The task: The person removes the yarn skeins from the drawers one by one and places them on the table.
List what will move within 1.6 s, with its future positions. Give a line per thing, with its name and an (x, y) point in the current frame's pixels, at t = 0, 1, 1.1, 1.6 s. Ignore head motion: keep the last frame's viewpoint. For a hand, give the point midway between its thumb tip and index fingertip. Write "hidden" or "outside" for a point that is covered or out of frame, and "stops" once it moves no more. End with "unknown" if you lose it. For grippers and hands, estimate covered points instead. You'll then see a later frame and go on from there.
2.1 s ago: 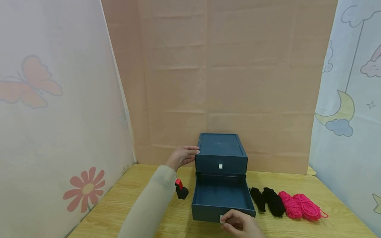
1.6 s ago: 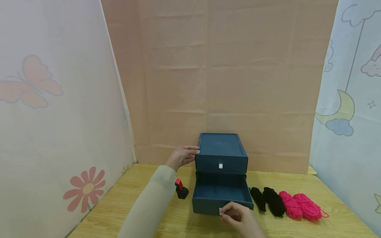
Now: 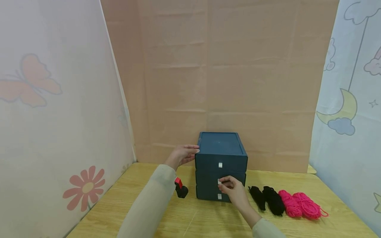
right hand: (222, 185) (226, 194) (226, 197) unknown

